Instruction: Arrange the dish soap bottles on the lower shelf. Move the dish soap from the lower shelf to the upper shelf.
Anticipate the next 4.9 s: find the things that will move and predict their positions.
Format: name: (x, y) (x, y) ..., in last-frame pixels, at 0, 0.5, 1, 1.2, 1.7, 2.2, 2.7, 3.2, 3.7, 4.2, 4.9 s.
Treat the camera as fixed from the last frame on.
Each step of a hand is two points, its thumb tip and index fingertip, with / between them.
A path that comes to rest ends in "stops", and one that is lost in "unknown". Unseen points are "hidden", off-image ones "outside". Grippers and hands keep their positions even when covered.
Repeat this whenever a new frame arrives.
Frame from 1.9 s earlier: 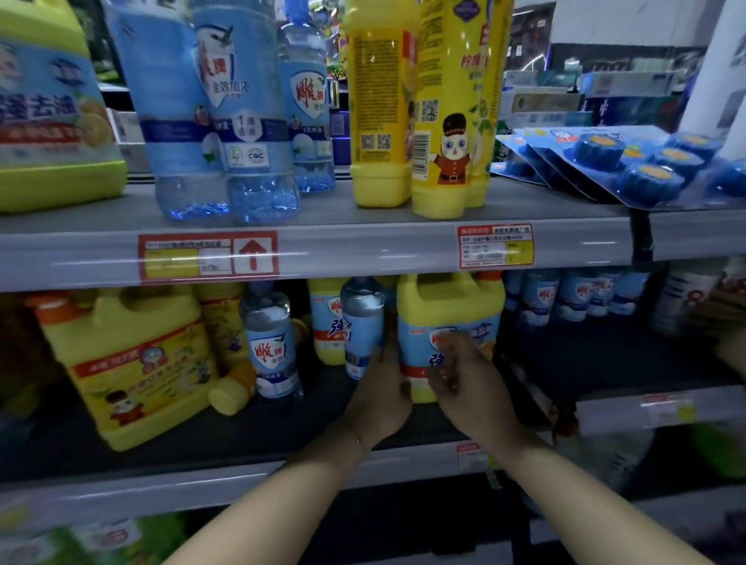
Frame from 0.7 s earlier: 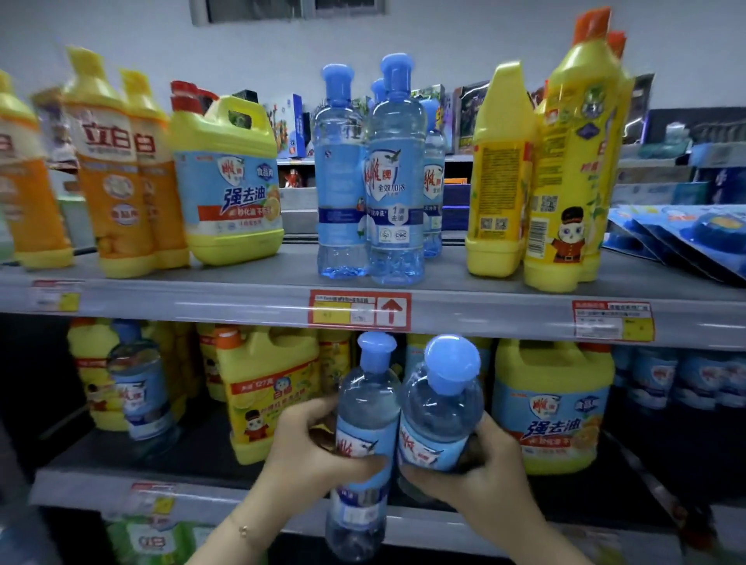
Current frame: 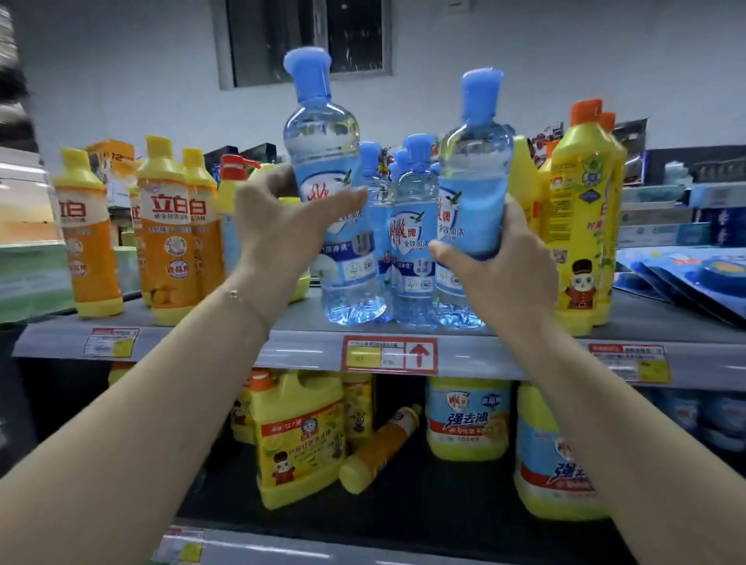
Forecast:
clear blue dish soap bottle: (335, 198) (367, 223) (358, 225) (360, 224) (357, 227) (361, 235) stops
clear blue dish soap bottle: (472, 200) (471, 227) (462, 230) (463, 230) (452, 231) stops
yellow pump jug with blue label: (237, 233) (237, 233) (237, 233) (237, 233) (237, 233) (237, 233) (252, 227) (263, 227) (203, 194) (234, 269) (441, 467)
left hand: (368, 190)/(339, 173) (399, 210)/(369, 203) (386, 213)/(356, 205) (393, 248)/(354, 214) (388, 284)/(347, 234) (295, 256)/(287, 260) (222, 304)/(218, 293) (235, 291)/(227, 265) (236, 296)/(213, 218) (209, 342)/(257, 279) (420, 532)/(415, 440)
right hand: (432, 237)/(482, 199) (443, 242)/(502, 211) (437, 256)/(490, 216) (450, 279)/(482, 241) (451, 284)/(463, 261) (329, 255)/(340, 268) (213, 250)/(270, 213) (241, 256)/(293, 188) (203, 219)/(252, 144) (295, 319)/(324, 234) (481, 532)/(483, 445)

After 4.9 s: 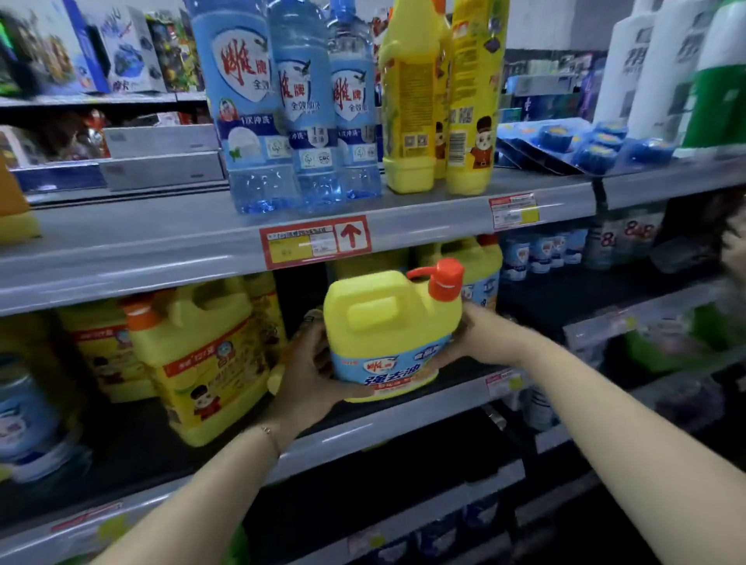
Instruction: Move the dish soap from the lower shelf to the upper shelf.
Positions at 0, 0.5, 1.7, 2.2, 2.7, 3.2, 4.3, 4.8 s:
yellow pump jug with blue label: (390, 332) (367, 315) (382, 312) stops
orange dish soap bottle: (283, 370) (283, 370) (306, 390) (278, 398) outside outside outside outside
clear blue dish soap bottle: (26, 425) (26, 425) (26, 425) (26, 425) (26, 425) (26, 425) outside (8, 422)
left hand: (372, 395)/(351, 324) (371, 355)/(344, 314) (310, 365)/(298, 376) (268, 462)/(275, 413) outside outside outside outside
right hand: (425, 372)/(409, 310) (404, 314)/(409, 315) (283, 366)/(284, 384) (279, 471)/(241, 410) outside outside outside outside

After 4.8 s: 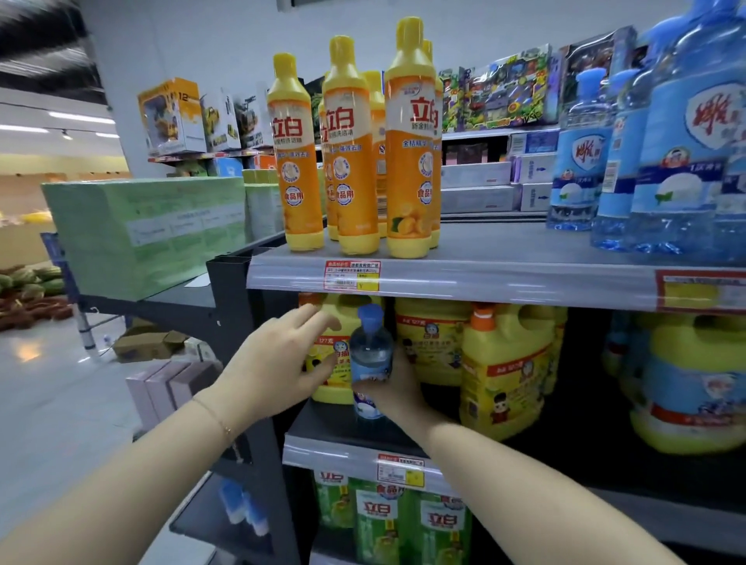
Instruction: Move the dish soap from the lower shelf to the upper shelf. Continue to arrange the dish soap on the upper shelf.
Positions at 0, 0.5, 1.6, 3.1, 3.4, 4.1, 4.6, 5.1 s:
clear blue dish soap bottle: (694, 134) (694, 134) (694, 110) (675, 143) stops
clear blue dish soap bottle: (372, 367) (458, 317) outside outside stops
left hand: (340, 357)/(338, 333) (446, 401)/(448, 315) (723, 209)/(680, 105) outside outside outside outside outside
right hand: (349, 388)/(369, 348) (435, 349)/(467, 283) outside outside outside outside outside outside

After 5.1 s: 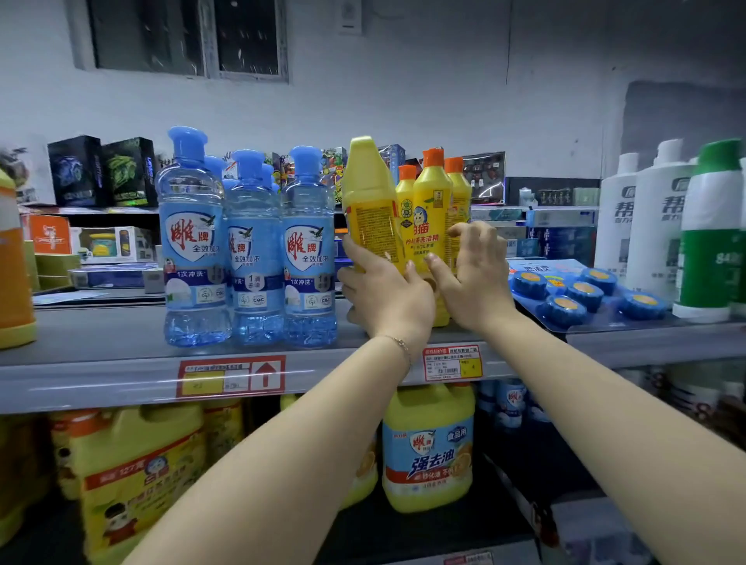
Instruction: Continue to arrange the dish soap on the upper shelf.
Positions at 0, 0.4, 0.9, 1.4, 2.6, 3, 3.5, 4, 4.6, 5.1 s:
yellow pump jug with blue label: (361, 466) (361, 466) (361, 466) (361, 466) (361, 466) (361, 466) (361, 466) (361, 466) (361, 466) (329, 439)
yellow pump jug with red-striped label: (373, 221) (360, 203) (287, 280) (240, 517) (107, 484) (60, 490) (169, 461) (174, 452) (168, 460) (168, 460)
left hand: (408, 259)/(341, 235) (405, 245)/(329, 212) (264, 343)/(227, 284) outside/(201, 496) (71, 528)/(69, 479) (26, 536)/(22, 485) (147, 499)/(127, 483) (138, 490)/(127, 488) (269, 480)/(258, 444) (316, 465)/(294, 417)
right hand: (431, 253)/(451, 234) (422, 245)/(426, 251) (345, 311)/(342, 313) outside/(305, 479) (117, 525)/(167, 458) (71, 525)/(141, 451) (182, 486)/(232, 437) (186, 486)/(216, 439) (273, 469)/(287, 440) (304, 516)/(341, 427)

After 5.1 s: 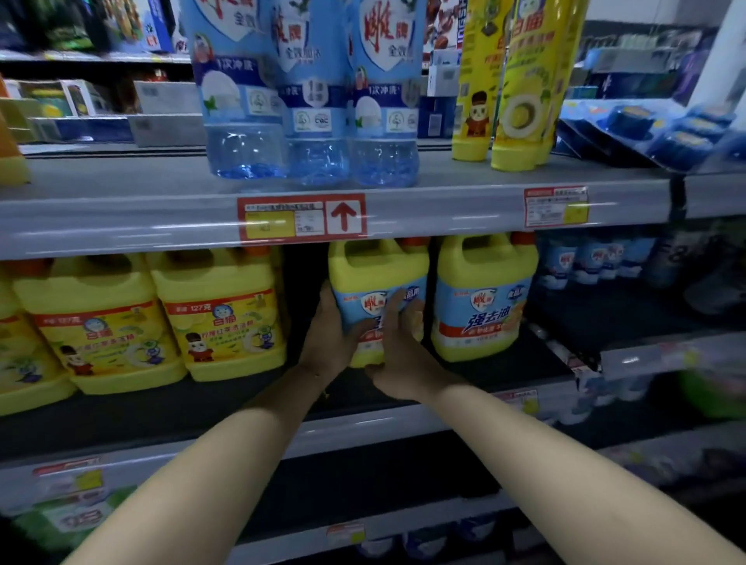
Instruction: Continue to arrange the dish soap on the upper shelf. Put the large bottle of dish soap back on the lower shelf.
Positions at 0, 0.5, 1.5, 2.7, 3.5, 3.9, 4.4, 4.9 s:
clear blue dish soap bottle: (233, 70) (233, 70) (233, 70) (229, 13) (216, 23) (193, 10) outside (80, 25)
yellow pump jug with blue label: (379, 301) (390, 298) (398, 300) (367, 320) stops
clear blue dish soap bottle: (385, 82) (385, 82) (385, 82) (388, 38) (385, 30) stops
clear blue dish soap bottle: hidden hidden hidden hidden hidden hidden (211, 123) (182, 112)
left hand: (374, 322)/(344, 279) (388, 317)/(349, 276) (370, 315)/(354, 277) (293, 131)/(242, 89) (268, 109)/(215, 84) (255, 115)/(193, 72) (169, 84)/(79, 26) (160, 105)/(72, 70)
right hand: (369, 364)/(400, 286) (436, 313)/(445, 303) (472, 332)/(493, 291) (350, 119)/(389, 78) (332, 21)/outside outside outside (194, 136)/(209, 116)

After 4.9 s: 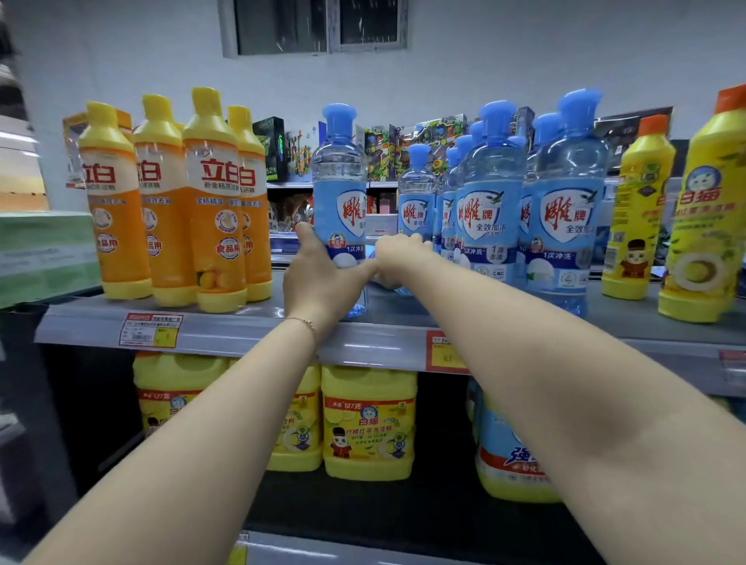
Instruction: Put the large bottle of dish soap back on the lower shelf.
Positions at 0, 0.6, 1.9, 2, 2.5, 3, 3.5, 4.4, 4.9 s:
clear blue dish soap bottle: (340, 210) (340, 210) (343, 212) (343, 213) (342, 213) (343, 212) (342, 211) (348, 216) (407, 214)
clear blue dish soap bottle: (373, 252) (389, 270) (408, 212) (410, 209) (410, 210) (392, 212) (403, 211) (409, 208) hidden
left hand: (375, 256)/(328, 235) (372, 252)/(326, 239) (375, 256)/(326, 238) (375, 257)/(325, 239) (375, 257)/(326, 242) (377, 258)/(326, 241) (376, 258)/(325, 238) (369, 252)/(331, 242) (407, 260)/(392, 247)
right hand: (380, 269)/(389, 253) (373, 254)/(386, 259) (399, 262)/(437, 233) (401, 257)/(437, 233) (392, 258)/(438, 234) (374, 265)/(423, 236) (382, 264)/(431, 220) (389, 253)/(388, 247) (405, 268)/(413, 270)

